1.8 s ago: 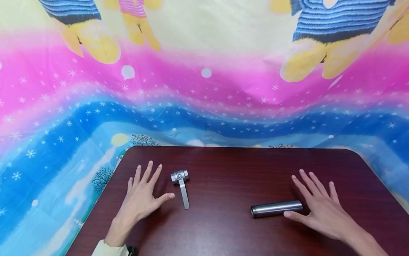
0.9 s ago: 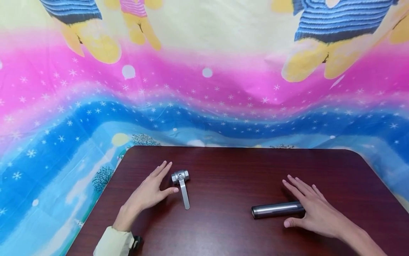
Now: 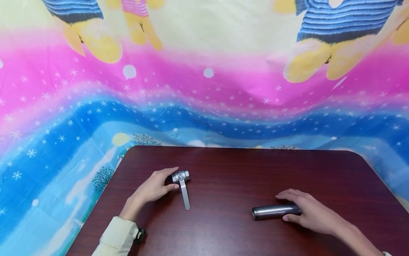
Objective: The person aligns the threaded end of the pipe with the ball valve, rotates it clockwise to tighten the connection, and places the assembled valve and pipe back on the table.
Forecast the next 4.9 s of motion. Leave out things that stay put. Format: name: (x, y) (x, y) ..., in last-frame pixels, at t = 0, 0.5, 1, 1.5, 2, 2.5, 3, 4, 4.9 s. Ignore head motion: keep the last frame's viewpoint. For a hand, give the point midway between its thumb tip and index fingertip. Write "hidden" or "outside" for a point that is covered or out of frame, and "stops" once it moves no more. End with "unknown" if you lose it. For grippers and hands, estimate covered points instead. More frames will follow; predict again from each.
metal ball valve with lever: (181, 178) (181, 178) (181, 178) (182, 178) (181, 178) (181, 179) (182, 177) (198, 173) (208, 164)
threaded steel pipe: (277, 210) (277, 210) (277, 210) (277, 210) (277, 210) (277, 210) (275, 207) (262, 179) (249, 165)
left hand: (180, 177) (181, 176) (181, 176) (181, 176) (182, 177) (181, 176) (182, 174) (200, 171) (210, 162)
right hand: (280, 209) (280, 212) (279, 212) (280, 212) (280, 212) (282, 211) (281, 205) (268, 179) (256, 165)

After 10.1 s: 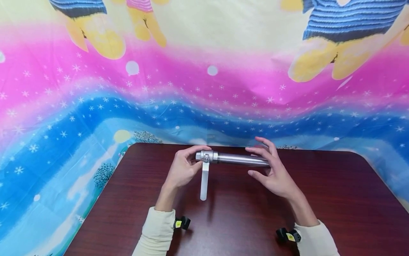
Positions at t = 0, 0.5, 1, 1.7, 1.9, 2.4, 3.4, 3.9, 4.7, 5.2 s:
right hand: (250, 161) (251, 163) (251, 160) (247, 164) (248, 166) (249, 165) (250, 170) (250, 167) stops

